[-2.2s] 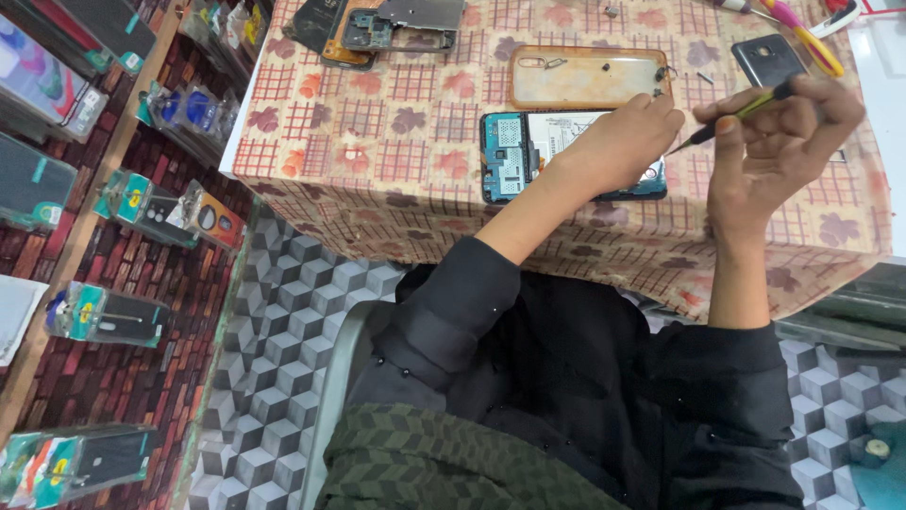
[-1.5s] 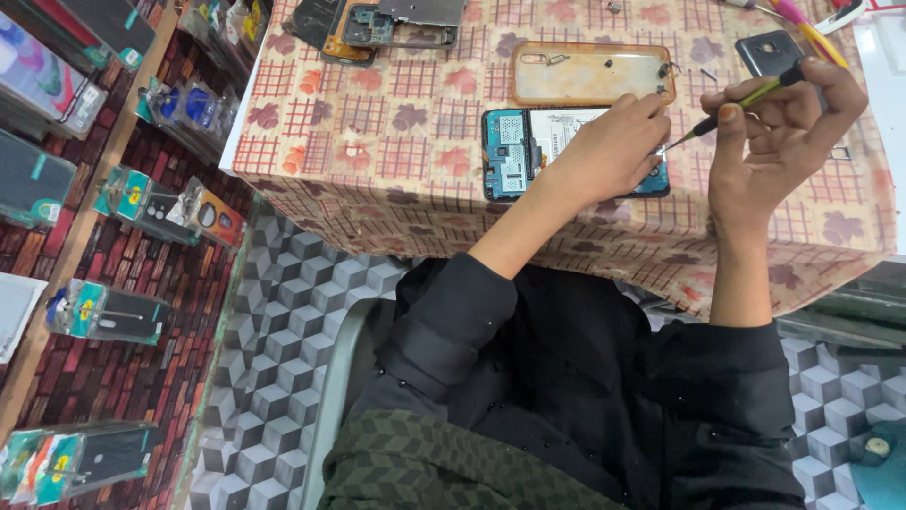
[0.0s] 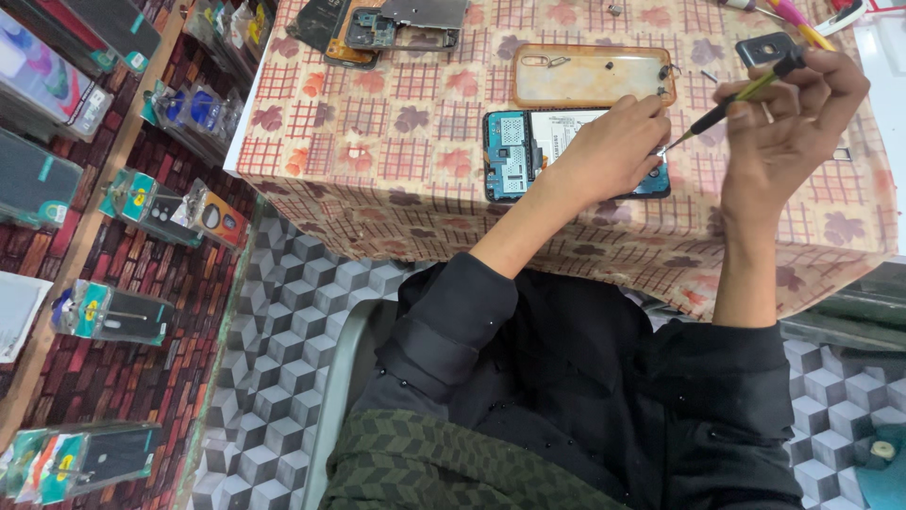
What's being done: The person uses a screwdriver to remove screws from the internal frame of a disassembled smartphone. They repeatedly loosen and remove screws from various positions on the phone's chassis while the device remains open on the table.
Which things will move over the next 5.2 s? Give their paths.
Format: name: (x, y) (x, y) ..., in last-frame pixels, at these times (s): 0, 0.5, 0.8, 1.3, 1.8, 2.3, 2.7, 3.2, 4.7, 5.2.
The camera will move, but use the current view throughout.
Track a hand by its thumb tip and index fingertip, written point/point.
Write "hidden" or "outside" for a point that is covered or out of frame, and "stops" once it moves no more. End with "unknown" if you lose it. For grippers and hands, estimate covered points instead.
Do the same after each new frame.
black and yellow-green precision screwdriver: (738, 98) (737, 103) (762, 95) (734, 113) (719, 113) (715, 109) (759, 101) (757, 102) (556, 55) (549, 61)
left hand: (653, 162)/(659, 139) (656, 153)/(659, 140) (646, 145)/(659, 135) (639, 142)/(651, 126) (638, 142)/(654, 130) (661, 143)/(658, 130) (652, 137)/(661, 130) (642, 145)/(659, 125) (524, 195)/(516, 81) (535, 198)/(528, 75)
right hand: (727, 105)/(805, 70) (720, 107)/(802, 75) (747, 102)/(826, 79) (732, 113)/(799, 93) (711, 114)/(771, 94) (707, 117)/(768, 87) (747, 105)/(822, 83) (749, 103)/(824, 80) (550, 59)/(588, 14) (541, 61)/(574, 16)

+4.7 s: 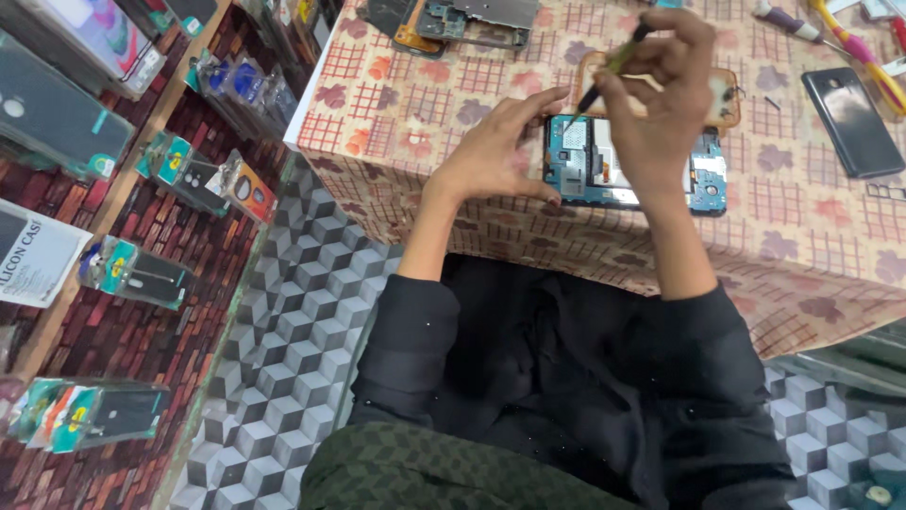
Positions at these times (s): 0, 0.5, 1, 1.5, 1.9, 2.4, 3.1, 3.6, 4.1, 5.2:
black and yellow-green precision screwdriver: (612, 67) (603, 72) (606, 72) (596, 74) (590, 70) (592, 70) (593, 66) (596, 74) (663, 56) (585, 120)
left hand: (556, 202)/(562, 89) (567, 206)/(576, 84) (565, 213)/(576, 82) (566, 212)/(573, 82) (558, 203)/(565, 85) (555, 204)/(563, 80) (545, 117)/(562, 113) (557, 133)/(545, 128) (566, 104)/(558, 96) (549, 213)/(567, 125)
right hand: (604, 70)/(652, 30) (594, 71)/(636, 31) (596, 72)/(638, 31) (586, 74)/(625, 34) (572, 90)/(616, 32) (589, 89)/(629, 26) (571, 89)/(623, 26) (597, 78)/(633, 28) (661, 52)/(739, 25) (566, 128)/(611, 81)

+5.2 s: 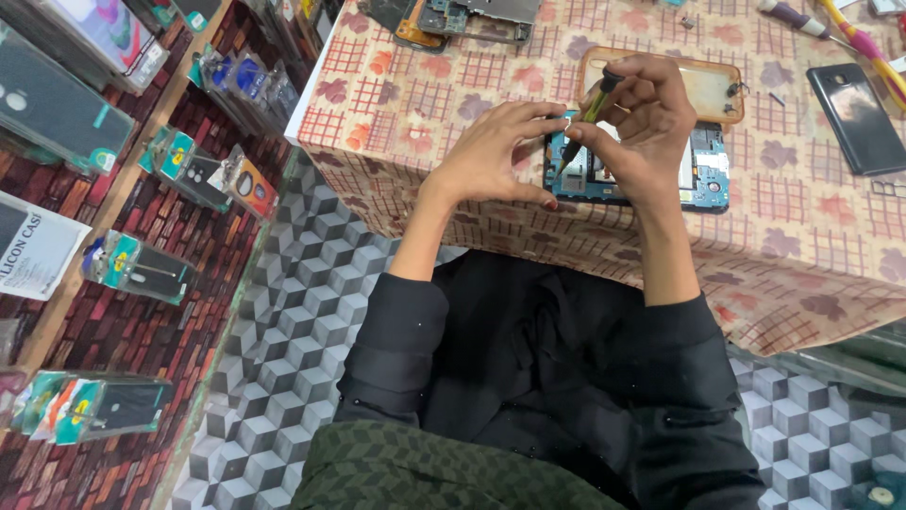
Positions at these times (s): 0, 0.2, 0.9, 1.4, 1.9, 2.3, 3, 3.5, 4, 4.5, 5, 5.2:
black and yellow-green precision screwdriver: (587, 116) (588, 115) (586, 117) (574, 126) (584, 124) (579, 120) (591, 112) (607, 100) (604, 99) (575, 128) (625, 99) (669, 91)
left hand: (551, 210)/(569, 122) (551, 208)/(567, 122) (551, 212)/(565, 100) (553, 206)/(561, 97) (551, 204)/(561, 100) (552, 203)/(555, 94) (535, 189)/(531, 173) (537, 189)/(533, 166) (535, 187)/(531, 168) (529, 169)/(530, 143) (597, 75)/(592, 60) (584, 82)/(580, 71)
right hand: (569, 125)/(614, 77) (568, 125)/(613, 75) (566, 124)/(612, 74) (580, 137)/(604, 89) (565, 136)/(608, 81) (580, 125)/(612, 76) (589, 113)/(635, 71) (604, 98)/(657, 55) (601, 101)/(650, 59) (568, 131)/(593, 94) (623, 86)/(675, 50) (671, 73)/(740, 49)

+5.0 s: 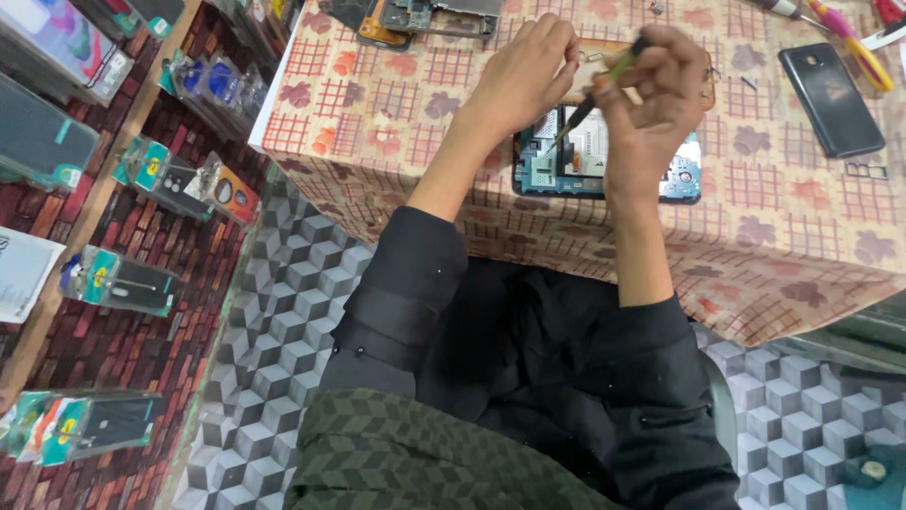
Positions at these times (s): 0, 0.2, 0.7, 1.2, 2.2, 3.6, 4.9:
black and yellow-green precision screwdriver: (600, 88) (645, 78) (669, 73) (806, 143) (776, 152) (785, 116) (654, 24)
left hand: (574, 64)/(568, 49) (562, 72)/(557, 61) (541, 122)/(538, 87) (537, 203)/(538, 85) (541, 209)/(543, 97) (561, 208)/(559, 123) (564, 179)/(555, 110)
right hand: (597, 75)/(647, 36) (646, 59)/(713, 32) (673, 60)/(752, 51) (837, 134)/(905, 131) (786, 142)/(843, 126) (760, 134)/(803, 108) (657, 44)/outside

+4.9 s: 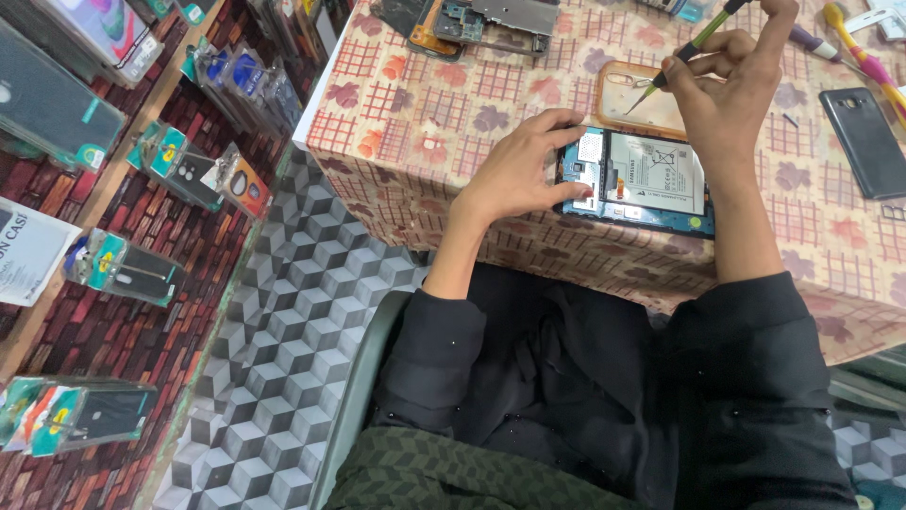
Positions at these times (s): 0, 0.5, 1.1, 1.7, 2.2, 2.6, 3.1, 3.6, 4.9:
black and yellow-green precision screwdriver: (685, 54) (689, 51) (624, 80) (619, 84) (609, 86) (606, 86) (601, 91) (619, 84) (677, 57)
left hand: (586, 198)/(580, 129) (585, 197)/(574, 109) (586, 201)/(558, 94) (583, 195)/(560, 109) (591, 196)/(569, 106) (590, 199)/(565, 105) (581, 199)/(556, 111) (585, 196)/(560, 117) (557, 148)/(575, 141)
right hand: (685, 73)/(755, 9) (696, 75)/(808, 13) (609, 104)/(676, 35) (600, 106)/(669, 41) (590, 106)/(648, 46) (590, 115)/(645, 47) (592, 118)/(641, 59) (594, 101)/(670, 43) (671, 78)/(796, 22)

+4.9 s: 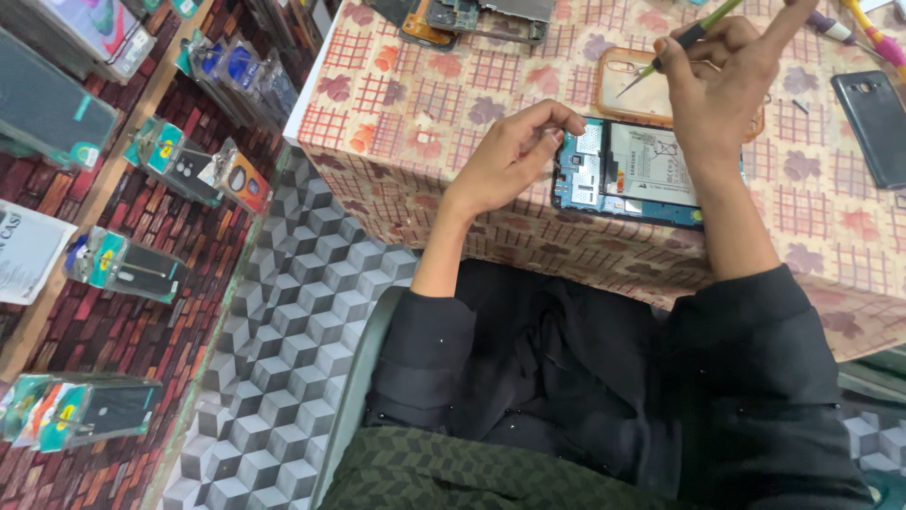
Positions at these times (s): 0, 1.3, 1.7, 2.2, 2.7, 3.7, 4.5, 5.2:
black and yellow-green precision screwdriver: (682, 41) (624, 129) (622, 130) (621, 130) (624, 127) (583, 143) (612, 135) (688, 22)
left hand: (559, 139)/(576, 131) (569, 155)/(589, 144) stops
right hand: (677, 64)/(809, 2) (600, 149)/(668, 89) (598, 152)/(665, 91) (600, 151)/(666, 91) (598, 150)/(667, 89) (573, 172)/(614, 109) (586, 160)/(655, 91) (675, 43)/outside

